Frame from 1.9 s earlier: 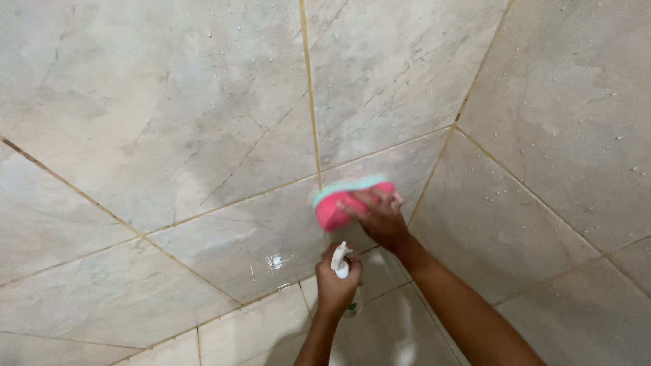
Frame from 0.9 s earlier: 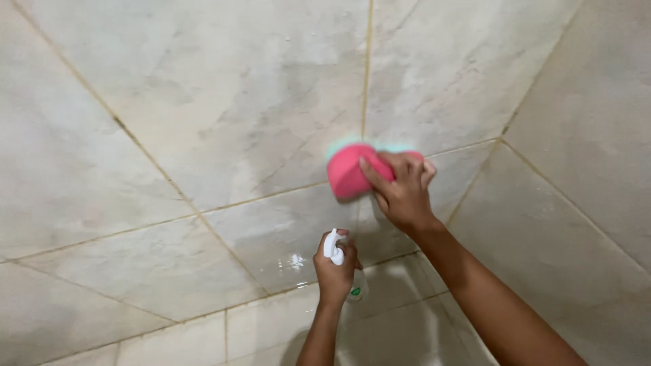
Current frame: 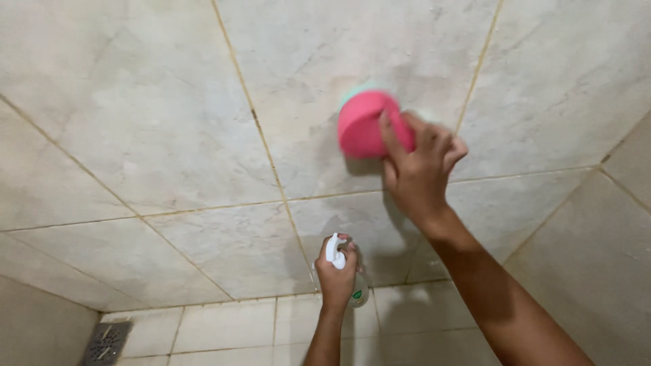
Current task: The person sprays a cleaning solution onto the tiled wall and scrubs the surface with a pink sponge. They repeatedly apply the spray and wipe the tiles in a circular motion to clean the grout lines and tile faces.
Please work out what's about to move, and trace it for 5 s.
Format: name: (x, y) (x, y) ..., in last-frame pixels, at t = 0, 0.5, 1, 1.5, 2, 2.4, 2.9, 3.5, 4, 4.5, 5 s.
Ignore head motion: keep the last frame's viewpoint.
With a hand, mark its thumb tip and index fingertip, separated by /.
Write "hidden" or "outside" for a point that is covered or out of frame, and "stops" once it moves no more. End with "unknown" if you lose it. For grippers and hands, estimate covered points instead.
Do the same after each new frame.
pink and mint sponge: (389, 129) (379, 223) (338, 172) (337, 242) (385, 217) (416, 170) (396, 231) (452, 200) (432, 193) (410, 247) (402, 160)
clear spray bottle with white nozzle: (346, 270) (328, 268) (306, 284) (285, 281) (323, 275) (355, 277) (341, 277) (366, 282) (376, 288) (361, 283) (347, 283)
left hand: (354, 245)/(349, 238) (329, 238)/(325, 232) (304, 251)/(301, 248) (282, 252)/(278, 245) (330, 249)/(329, 243) (370, 248)/(369, 250) (351, 254)/(346, 246) (382, 263)/(379, 252) (399, 271)/(395, 268) (383, 262)/(378, 255) (364, 260)/(360, 252)
right hand: (391, 155)/(384, 114) (377, 236)/(354, 220) (341, 193)/(325, 163) (335, 254)/(308, 243) (389, 223)/(365, 210) (424, 183)/(408, 160) (391, 239)/(377, 224) (446, 218)/(435, 197) (431, 207)/(428, 184) (408, 261)/(386, 247) (407, 181)/(397, 150)

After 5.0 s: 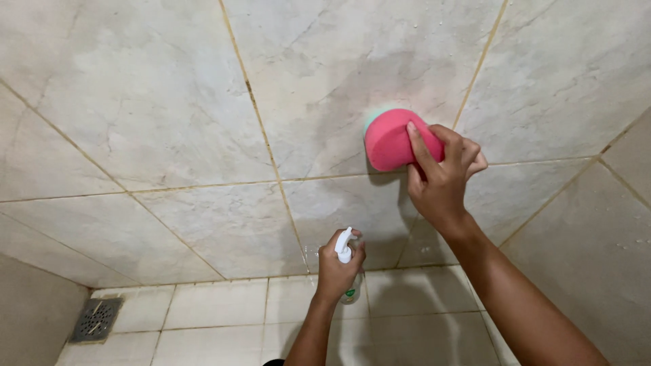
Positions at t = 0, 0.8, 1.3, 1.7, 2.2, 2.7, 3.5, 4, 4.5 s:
pink and mint sponge: (410, 142) (400, 229) (451, 152) (437, 183) (454, 231) (502, 128) (439, 231) (462, 129) (369, 153)
clear spray bottle with white nozzle: (347, 266) (338, 266) (367, 276) (376, 272) (382, 270) (386, 275) (378, 273) (357, 262) (316, 264)
left hand: (365, 244)/(361, 236) (356, 245)/(352, 237) (388, 257)/(386, 250) (399, 257)/(394, 245) (407, 256)/(402, 242) (411, 260)/(405, 250) (402, 256)/(400, 249) (372, 238)/(370, 228) (325, 235)/(319, 231)
right hand: (414, 165)/(406, 131) (405, 238)/(377, 226) (457, 168)/(450, 142) (434, 197)/(426, 176) (457, 240)/(432, 223) (509, 151)/(510, 115) (436, 240)/(415, 223) (466, 154)/(464, 113) (372, 179)/(359, 147)

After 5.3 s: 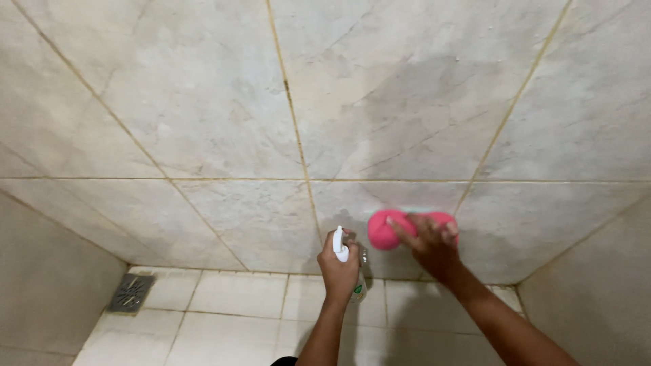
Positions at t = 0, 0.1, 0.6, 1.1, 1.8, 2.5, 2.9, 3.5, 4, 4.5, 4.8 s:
pink and mint sponge: (411, 229) (424, 203) (481, 175) (457, 260) (476, 170) (411, 169) (377, 215) (407, 189) (434, 170) (412, 247) (416, 178)
clear spray bottle with white nozzle: (349, 265) (359, 266) (409, 292) (412, 291) (392, 288) (368, 278) (347, 274) (361, 280) (375, 282) (367, 282) (362, 275)
left hand: (352, 241)/(350, 233) (367, 244)/(366, 235) (434, 279)/(425, 283) (439, 280)/(437, 269) (415, 271)/(414, 262) (382, 248)/(376, 244) (349, 246)/(342, 240) (372, 253)/(368, 246) (395, 262)/(389, 252) (382, 258)/(376, 248) (373, 248)/(366, 240)
right hand: (412, 237)/(389, 221) (430, 214)/(415, 195) (481, 197)/(486, 168) (457, 270)/(435, 251) (471, 194)/(481, 161) (414, 191)/(415, 160) (371, 223)/(355, 207) (412, 204)/(394, 181) (432, 193)/(430, 165) (409, 256)/(388, 243) (425, 196)/(412, 172)

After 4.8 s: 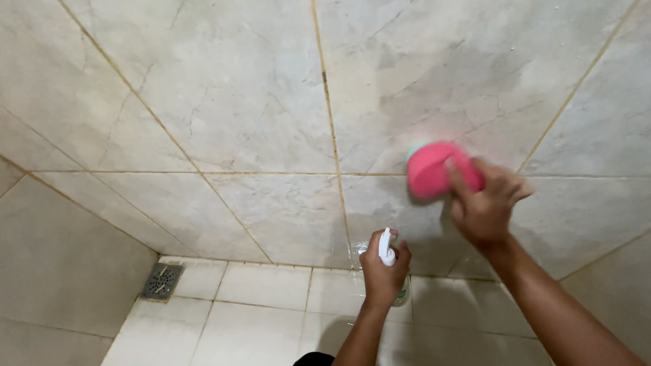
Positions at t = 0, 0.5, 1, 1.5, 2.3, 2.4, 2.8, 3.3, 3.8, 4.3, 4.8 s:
pink and mint sponge: (453, 172) (414, 144) (392, 233) (445, 202) (483, 249) (487, 259) (502, 215) (566, 136) (561, 139) (564, 142) (568, 138)
clear spray bottle with white nozzle: (393, 269) (365, 272) (365, 271) (391, 276) (439, 293) (442, 294) (452, 292) (455, 289) (455, 279) (483, 283) (510, 292)
left hand: (405, 243)/(397, 234) (373, 239)/(365, 241) (366, 244)/(358, 236) (400, 254)/(398, 241) (458, 273)/(457, 269) (462, 274)/(460, 263) (473, 272)/(472, 265) (474, 268)/(476, 260) (474, 258)/(473, 250) (503, 260)/(503, 253) (526, 264)/(527, 258)
right hand: (461, 191)/(450, 165) (418, 170)/(410, 138) (384, 248)/(371, 236) (453, 215)/(432, 198) (482, 261)/(462, 244) (487, 277)/(467, 256) (505, 227)/(481, 209) (545, 162)/(580, 122) (521, 171)/(575, 123) (539, 172)/(569, 146) (547, 169)/(578, 141)

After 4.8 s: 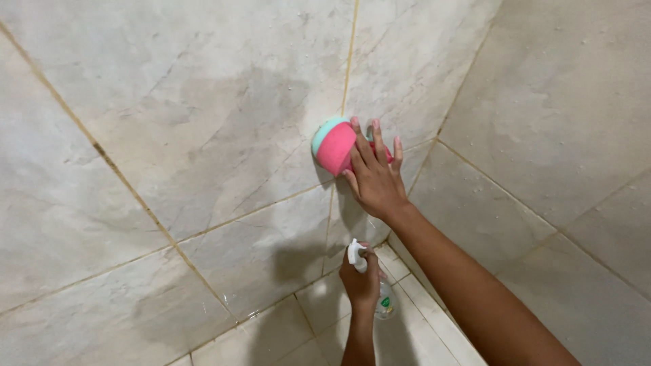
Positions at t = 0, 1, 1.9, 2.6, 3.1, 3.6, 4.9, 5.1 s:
pink and mint sponge: (346, 146) (352, 173) (295, 237) (254, 229) (247, 238) (233, 252) (237, 252) (240, 284)
clear spray bottle with white nozzle: (371, 280) (351, 297) outside outside outside outside outside outside
left hand: (370, 251)/(369, 245) (355, 265)/(351, 263) (278, 331)/(272, 329) (246, 365)/outside outside outside outside outside
right hand: (345, 174)/(353, 147) (358, 198)/(354, 170) (306, 249)/(289, 235) (271, 245)/(252, 224) (267, 250)/(244, 233) (260, 265)/(234, 251) (252, 264)/(225, 253) (252, 292)/(223, 286)

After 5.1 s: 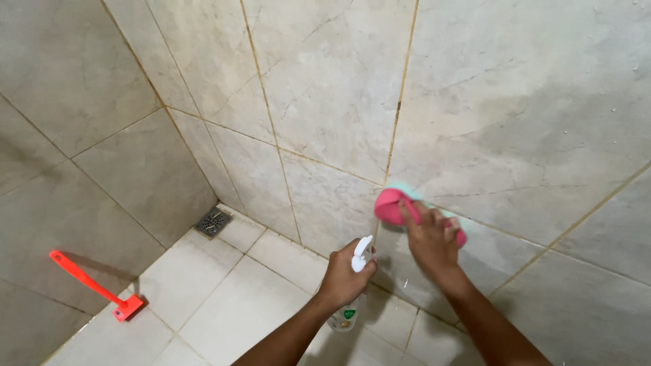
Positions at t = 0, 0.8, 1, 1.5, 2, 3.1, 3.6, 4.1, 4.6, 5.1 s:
pink and mint sponge: (415, 212) (421, 149) (424, 145) (405, 247) (431, 171) (403, 206) (404, 177) (399, 252) (376, 163) (376, 177)
clear spray bottle with white nozzle: (352, 286) (364, 274) (361, 272) (363, 276) (365, 278) (343, 284) (342, 282) (337, 282) (335, 281) (335, 272)
left hand: (375, 261)/(375, 255) (384, 248)/(385, 241) (387, 241)/(382, 242) (388, 252)/(387, 243) (388, 254)/(387, 248) (366, 257)/(360, 248) (365, 248)/(356, 257) (356, 251)/(350, 245) (350, 250)/(348, 246) (348, 238)/(345, 241)
right hand: (416, 226)/(407, 203) (428, 168)/(416, 138) (426, 171)/(424, 129) (390, 261)/(387, 244) (430, 190)/(422, 161) (409, 216)/(392, 195) (405, 198)/(397, 173) (393, 262)/(378, 242) (381, 182)/(372, 154) (374, 194)/(365, 170)

